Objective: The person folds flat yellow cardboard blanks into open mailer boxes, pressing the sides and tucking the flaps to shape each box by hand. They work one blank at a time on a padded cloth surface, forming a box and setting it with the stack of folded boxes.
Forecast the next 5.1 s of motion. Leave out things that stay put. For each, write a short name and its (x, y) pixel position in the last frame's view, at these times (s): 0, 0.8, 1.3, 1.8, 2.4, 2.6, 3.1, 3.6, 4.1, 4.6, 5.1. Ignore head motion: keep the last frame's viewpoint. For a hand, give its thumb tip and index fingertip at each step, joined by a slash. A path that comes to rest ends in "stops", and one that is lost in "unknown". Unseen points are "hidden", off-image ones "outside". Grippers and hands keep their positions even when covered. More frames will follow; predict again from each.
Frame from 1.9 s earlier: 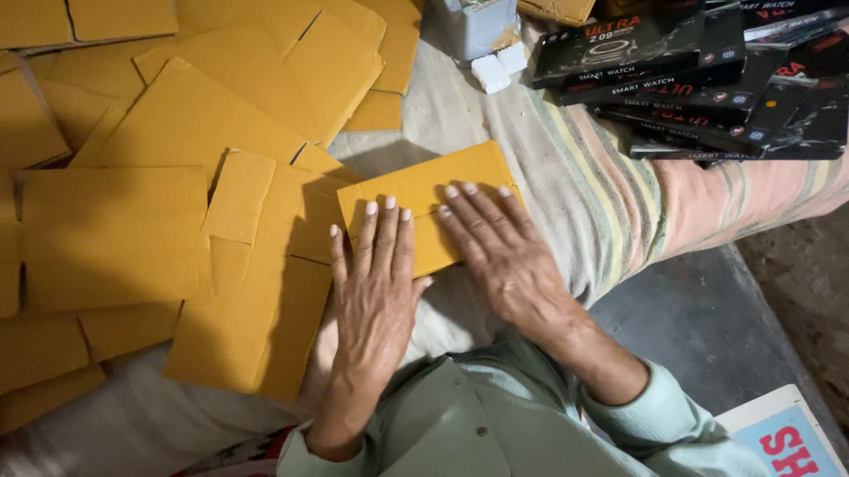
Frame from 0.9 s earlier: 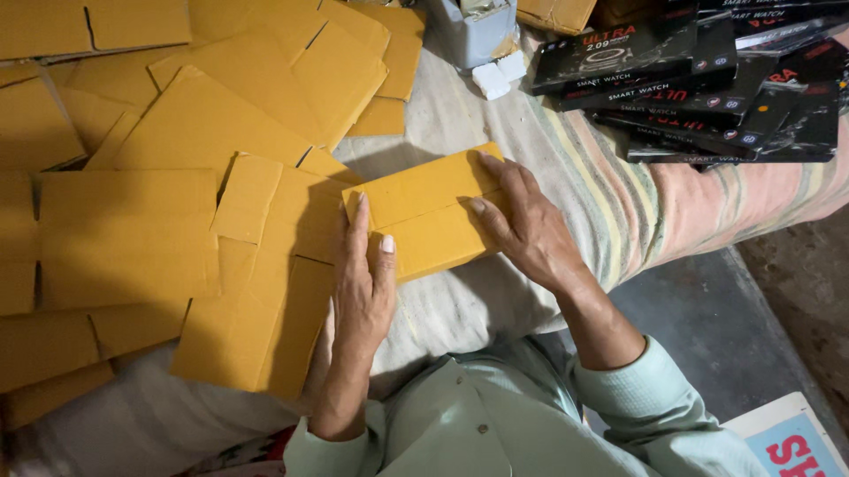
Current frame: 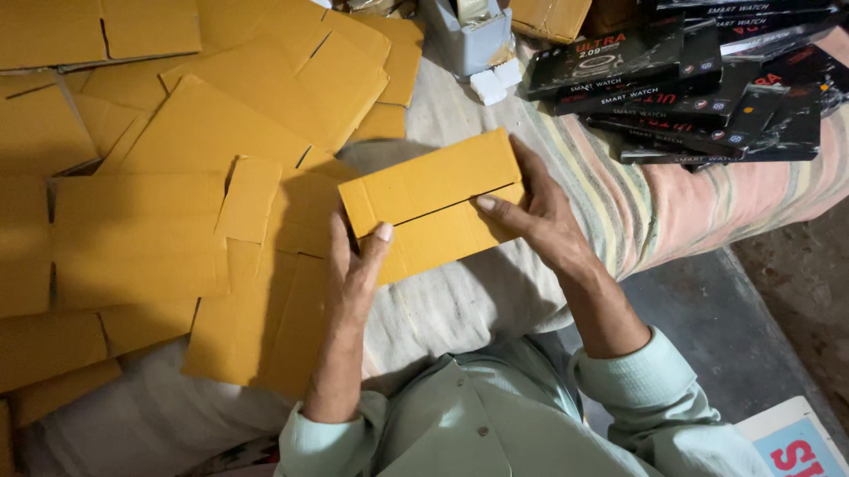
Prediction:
yellow cardboard mailer box: (435, 207) (426, 265) (435, 225) (438, 220) (428, 215) (431, 219) (427, 219) (428, 221) (429, 223) (432, 223) (427, 228)
left hand: (387, 222)/(361, 185) (326, 296)/(333, 238) (376, 258)/(342, 195) (426, 239)/(421, 188) (454, 254)/(406, 155) (446, 219)/(414, 158) (412, 265)/(404, 262) (418, 236)/(351, 191) (428, 247)/(383, 196) (392, 243)/(379, 202) (414, 251)/(381, 212)
right hand: (485, 203)/(507, 141) (527, 251)/(523, 197) (526, 201)/(492, 166) (515, 190)/(511, 159) (510, 236)/(463, 231) (481, 249)/(466, 220) (487, 251)/(468, 184) (476, 203)/(519, 140) (447, 250)/(464, 188) (383, 250)/(388, 196) (431, 207)/(458, 154)

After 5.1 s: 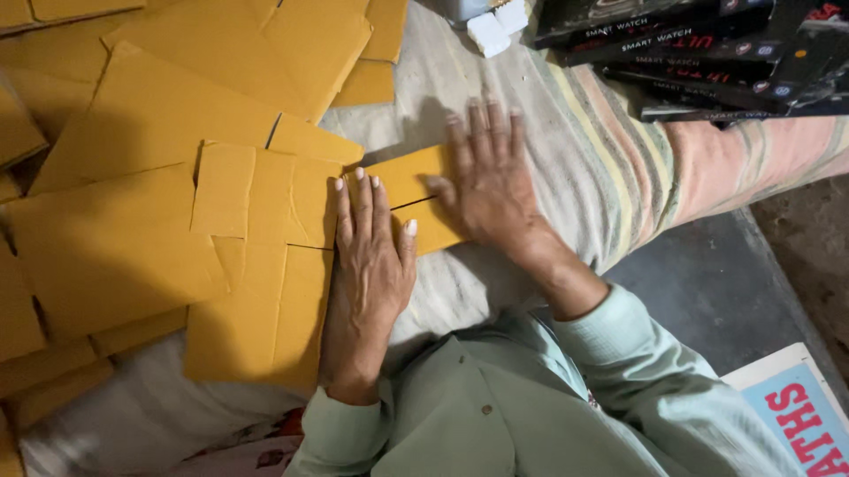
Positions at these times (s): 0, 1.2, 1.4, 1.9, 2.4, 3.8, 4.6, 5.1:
left hand: (412, 226)/(373, 185) (401, 170)/(377, 132) (376, 167)/(351, 135) (433, 151)/(416, 159) (404, 148)/(390, 166) (408, 165)/(392, 152) (394, 201)/(384, 157) (397, 187)/(380, 156)
right hand: (428, 177)/(456, 114) (401, 178)/(414, 130) (382, 184)/(384, 136) (428, 162)/(447, 148) (417, 149)/(440, 147) (415, 166)/(427, 145) (458, 177)/(453, 133) (453, 174)/(452, 130)

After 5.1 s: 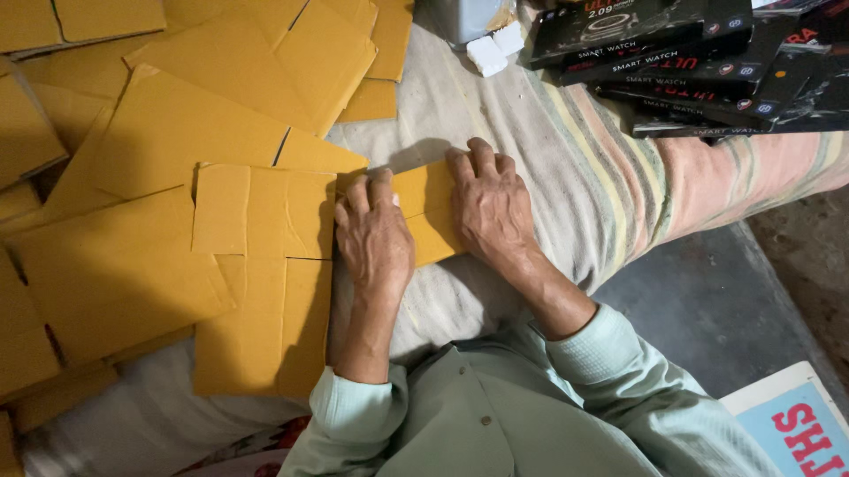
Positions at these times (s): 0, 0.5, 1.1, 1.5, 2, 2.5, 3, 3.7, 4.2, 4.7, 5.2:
right hand: (454, 187)/(453, 146) (436, 198)/(456, 154) (461, 189)/(456, 147) (447, 188)/(455, 151) (448, 193)/(456, 150) (437, 195)/(457, 151) (446, 195)/(457, 150) stops

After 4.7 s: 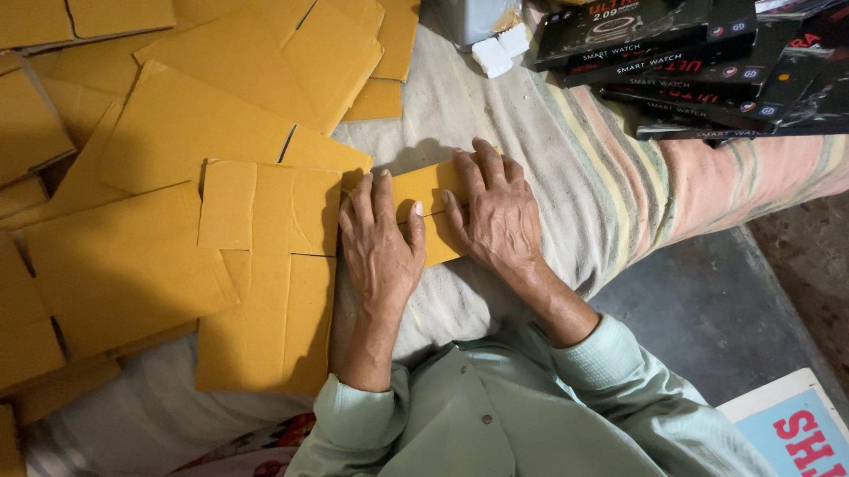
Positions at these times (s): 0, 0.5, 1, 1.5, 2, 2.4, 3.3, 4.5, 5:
right hand: (448, 196)/(462, 151) (448, 196)/(463, 150) (450, 199)/(465, 153) (458, 194)/(461, 150) (467, 185)/(461, 149) (456, 196)/(464, 156) (453, 190)/(465, 156) (451, 191)/(463, 153) (464, 184)/(462, 148)

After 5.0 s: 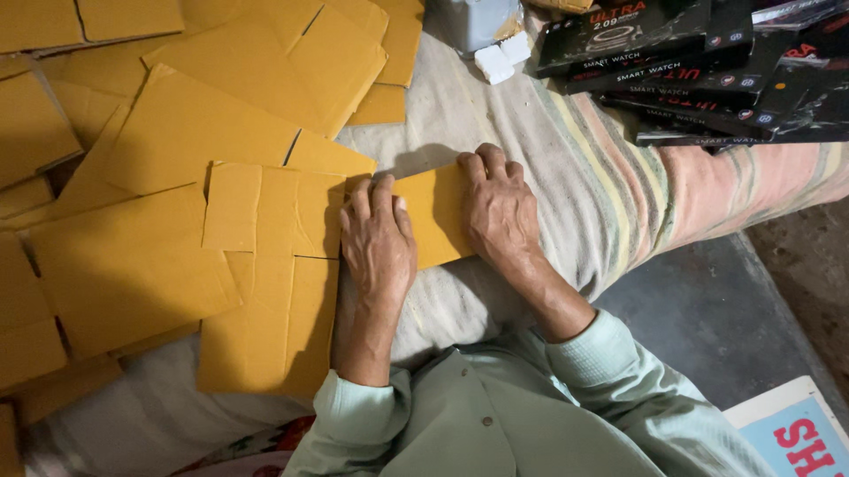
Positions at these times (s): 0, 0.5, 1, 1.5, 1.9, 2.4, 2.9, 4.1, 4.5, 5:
left hand: (405, 203)/(385, 175) (399, 205)/(385, 176) (406, 204)/(385, 178) (407, 205)/(385, 179) (411, 208)/(388, 172) (417, 224)/(391, 185) (412, 231)/(384, 195) (392, 241)/(368, 201) (423, 220)/(398, 180) (415, 214)/(386, 178)
right hand: (465, 189)/(464, 153) (464, 187)/(464, 151) (451, 196)/(466, 157) (456, 193)/(466, 156) (427, 212)/(460, 153) (449, 196)/(461, 152) (460, 206)/(469, 158) (473, 213)/(474, 161) (429, 212)/(434, 162) (436, 208)/(444, 159)

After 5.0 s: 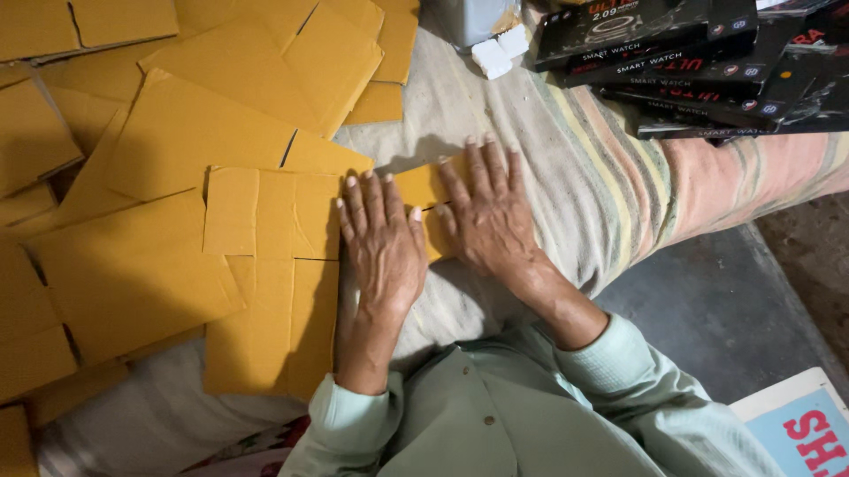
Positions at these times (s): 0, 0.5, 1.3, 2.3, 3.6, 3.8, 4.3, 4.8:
yellow cardboard mailer box: (432, 209) (436, 212) (440, 208) (203, 404) hidden hidden hidden hidden
creased flat yellow cardboard blank: (272, 282) (272, 282) (272, 282) (272, 282) (293, 280) (319, 273) (472, 156) (448, 161)
flat yellow cardboard blank: (109, 285) (109, 285) (109, 285) (109, 285) (109, 285) (153, 301) (257, 334) (255, 344)
left hand: (416, 212)/(386, 176) (419, 206)/(373, 172) (411, 204)/(361, 173) (400, 214)/(407, 202) (301, 197)/(247, 171) (322, 197)/(285, 166) (364, 291)/(313, 249) (341, 299)/(312, 247)
right hand: (437, 205)/(443, 156) (455, 187)/(475, 141) (481, 192)/(514, 142) (345, 349)/(313, 296) (359, 249)/(371, 216) (380, 232)/(395, 192) (570, 135)/(568, 134) (536, 160)/(560, 133)

